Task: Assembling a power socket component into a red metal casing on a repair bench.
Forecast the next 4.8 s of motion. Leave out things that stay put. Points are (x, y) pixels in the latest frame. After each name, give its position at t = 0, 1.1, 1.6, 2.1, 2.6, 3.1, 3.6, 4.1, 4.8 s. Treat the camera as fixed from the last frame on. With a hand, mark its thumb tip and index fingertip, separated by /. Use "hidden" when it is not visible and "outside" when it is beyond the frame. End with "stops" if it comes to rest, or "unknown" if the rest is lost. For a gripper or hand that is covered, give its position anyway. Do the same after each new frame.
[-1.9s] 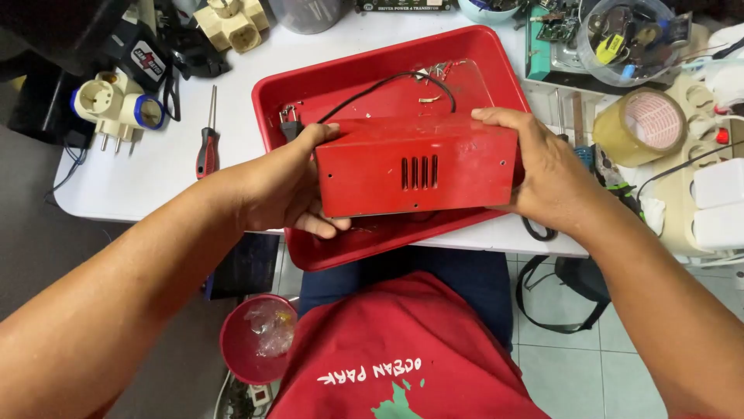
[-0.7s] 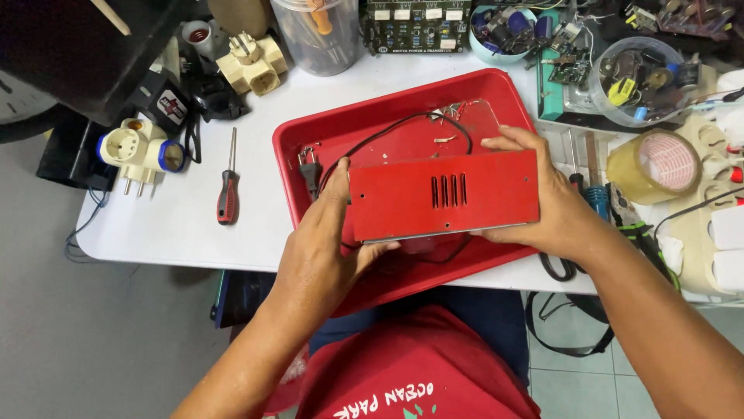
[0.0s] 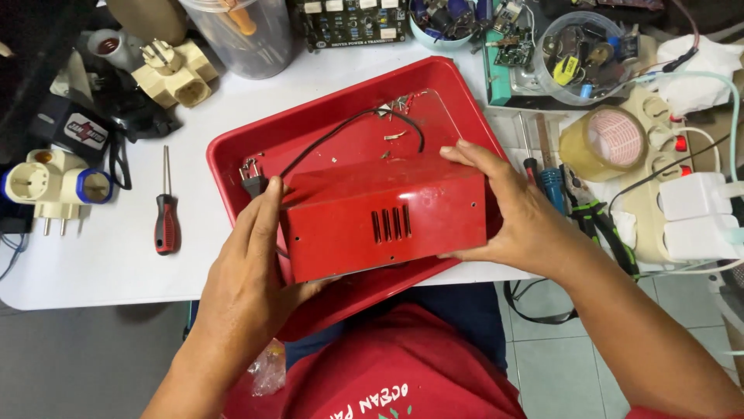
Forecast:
red metal casing cover: (386, 219) (381, 210) (376, 190) (374, 214) (397, 218) (392, 198) (387, 193) (383, 213) (394, 217)
left hand: (334, 275)/(274, 183) (324, 265)/(286, 177) (330, 249)/(282, 158) (331, 265)/(280, 179) (406, 268)/(375, 176) (388, 251)/(361, 159) (368, 249)/(348, 159) (387, 273)/(358, 177) (395, 269)/(359, 180)
right hand: (447, 262)/(459, 145) (443, 253)/(468, 132) (419, 231)/(461, 122) (414, 257)/(464, 150) (427, 266)/(481, 165) (432, 239)/(460, 167) (460, 227)/(458, 175) (494, 198)/(447, 166) (502, 242)/(473, 175)

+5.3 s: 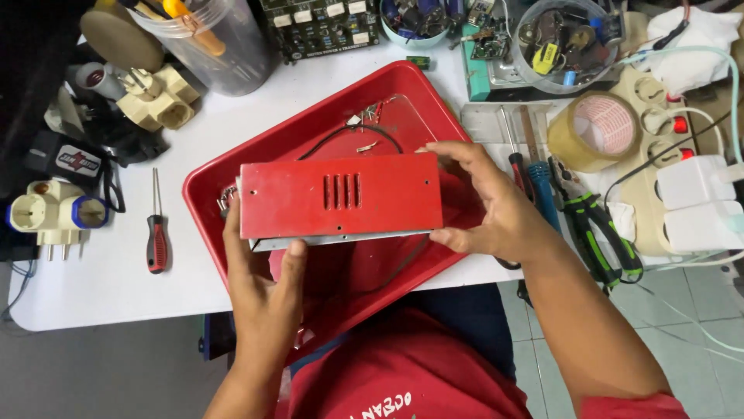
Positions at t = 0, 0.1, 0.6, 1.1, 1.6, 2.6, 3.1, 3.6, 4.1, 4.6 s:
red metal casing cover: (341, 196) (341, 186) (340, 182) (330, 197) (335, 202) (339, 203) (347, 210) (346, 233) (347, 242) (371, 170)
metal base with power sockets and cord: (343, 240) (341, 230) (339, 228) (336, 246) (340, 252) (341, 257) (345, 260) (346, 284) (350, 296) (401, 219)
left hand: (295, 242)/(237, 196) (293, 229)/(244, 181) (292, 228)/(252, 179) (292, 255)/(233, 215) (293, 256)/(243, 213) (296, 263)/(260, 214) (306, 286)/(244, 160) (309, 296)/(253, 200) (307, 304)/(251, 222) (399, 221)/(377, 106)
right hand: (434, 232)/(431, 149) (436, 226)/(429, 144) (435, 204)/(421, 133) (430, 221)/(410, 143) (432, 232)/(416, 144) (435, 274)/(423, 142) (426, 274)/(425, 154) (419, 294)/(427, 184) (419, 301)/(429, 194) (406, 232)/(419, 117)

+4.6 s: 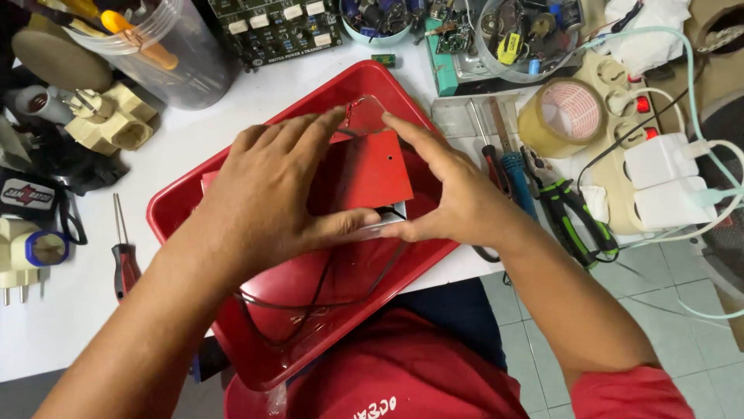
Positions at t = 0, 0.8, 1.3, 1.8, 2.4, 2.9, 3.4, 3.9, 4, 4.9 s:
red metal casing cover: (343, 175) (335, 141) (319, 149) (329, 155) (330, 150) (330, 143) (311, 119) (325, 131) (323, 130) (328, 153)
metal base with power sockets and cord: (378, 222) (326, 207) (334, 222) (331, 220) (309, 229) (315, 223) (309, 231) (310, 224) (310, 221) (349, 202)
left hand: (376, 225)/(342, 108) (361, 172)/(340, 114) (332, 185)/(315, 113) (346, 202)/(329, 119) (347, 196)/(332, 117) (347, 188)/(328, 108) (325, 154)/(304, 97) (342, 176)/(322, 96) (340, 175)/(318, 93) (349, 201)/(330, 101)
right hand: (385, 235)/(386, 116) (373, 218)/(408, 168) (366, 248)/(402, 215) (374, 246)/(428, 166) (377, 253)/(399, 209) (380, 244)/(384, 172) (375, 276)/(391, 189) (389, 239)/(388, 164) (390, 235)/(388, 159) (382, 218)/(379, 137)

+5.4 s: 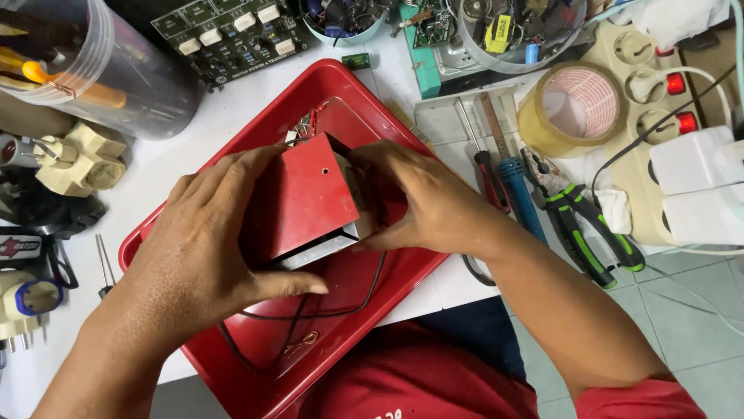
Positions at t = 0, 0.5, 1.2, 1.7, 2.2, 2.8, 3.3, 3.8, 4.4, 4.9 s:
red metal casing cover: (293, 200) (303, 229) (311, 269) (311, 277) (285, 275) (269, 287) (273, 283) stops
metal base with power sockets and cord: (320, 247) (331, 275) hidden hidden hidden hidden hidden hidden hidden hidden
left hand: (326, 299)/(282, 148) (338, 302)/(293, 172) (360, 320)/(315, 226) (360, 320)/(312, 237) (257, 334)/(142, 261) (252, 342)/(171, 280) (262, 343)/(186, 291) (274, 344)/(194, 293) (297, 342)/(137, 292) (288, 344)/(181, 278)
right hand: (356, 252)/(348, 163) (354, 281)/(337, 141) (362, 284)/(349, 215) (364, 291)/(351, 218) (370, 290)/(352, 196) (328, 313)/(261, 231) (333, 315)/(283, 241) (329, 314)/(291, 244) (343, 317)/(292, 244) (329, 321)/(279, 253)

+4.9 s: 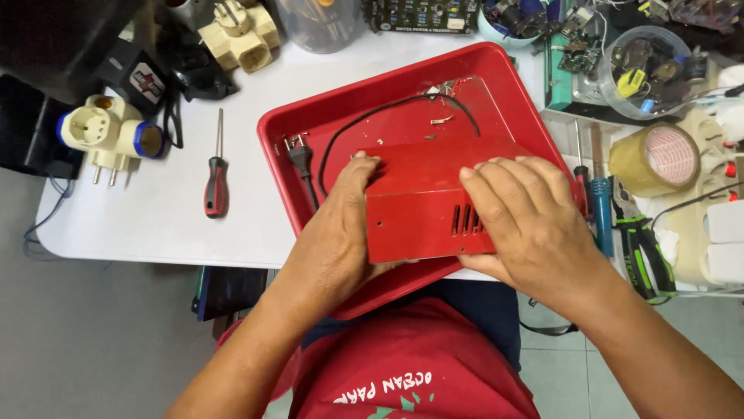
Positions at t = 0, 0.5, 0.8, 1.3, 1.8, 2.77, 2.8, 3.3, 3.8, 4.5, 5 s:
red metal casing cover: (439, 204) (440, 206) (441, 208) (445, 206) (450, 191) (454, 174) (454, 175) (440, 186) (443, 187) (446, 200) (440, 192)
left hand: (418, 260)/(372, 165) (415, 256)/(374, 169) (416, 254)/(376, 171) (416, 262)/(371, 165) (407, 239)/(352, 145) (406, 214)/(363, 146) (405, 215)/(363, 146) (427, 244)/(397, 104) (429, 235)/(408, 139) (431, 244)/(408, 163) (428, 240)/(395, 128)
right hand: (449, 255)/(468, 173) (433, 256)/(468, 175) (437, 255)/(470, 177) (447, 269)/(465, 170) (492, 241)/(486, 146) (492, 219)/(486, 124) (492, 219)/(485, 124) (452, 227)/(483, 137) (431, 230)/(482, 137) (452, 214)/(479, 165) (441, 242)/(472, 140)

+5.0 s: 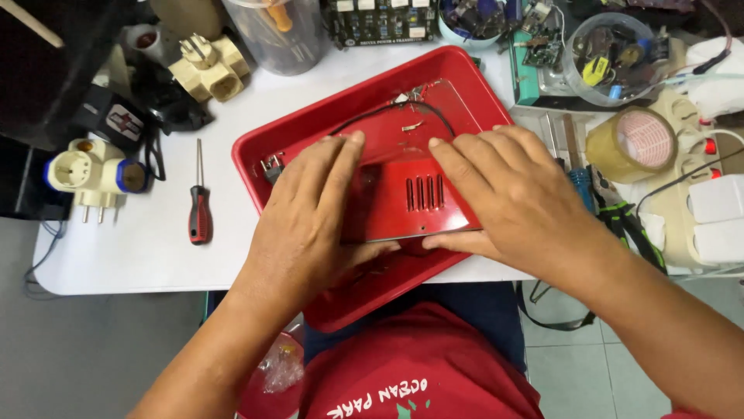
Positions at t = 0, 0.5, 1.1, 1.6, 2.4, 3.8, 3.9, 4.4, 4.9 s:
red metal casing cover: (409, 196) (418, 147) (396, 92) (453, 91) (460, 12) hidden hidden (370, 65) (429, 74)
metal base with power sockets and cord: hidden (423, 190) (388, 161) (345, 104) (366, 108) (411, 104) (425, 102) (440, 110) (487, 130)
left hand: (404, 244)/(356, 139) (368, 202)/(322, 125) (323, 145)/(319, 104) (236, 119)/(303, 80) (262, 158)/(314, 127) (298, 177)/(344, 133) (315, 180)/(354, 137) (337, 196)/(364, 139) (424, 214)/(347, 178)
right hand: (418, 244)/(435, 143) (519, 170)/(483, 87) (485, 99)/(452, 86) (510, 114)/(458, 64) (467, 144)/(501, 92) (528, 100)/(550, 34) (533, 91)/(562, 28) (549, 94)/(515, 40) (595, 96)/(532, 62)

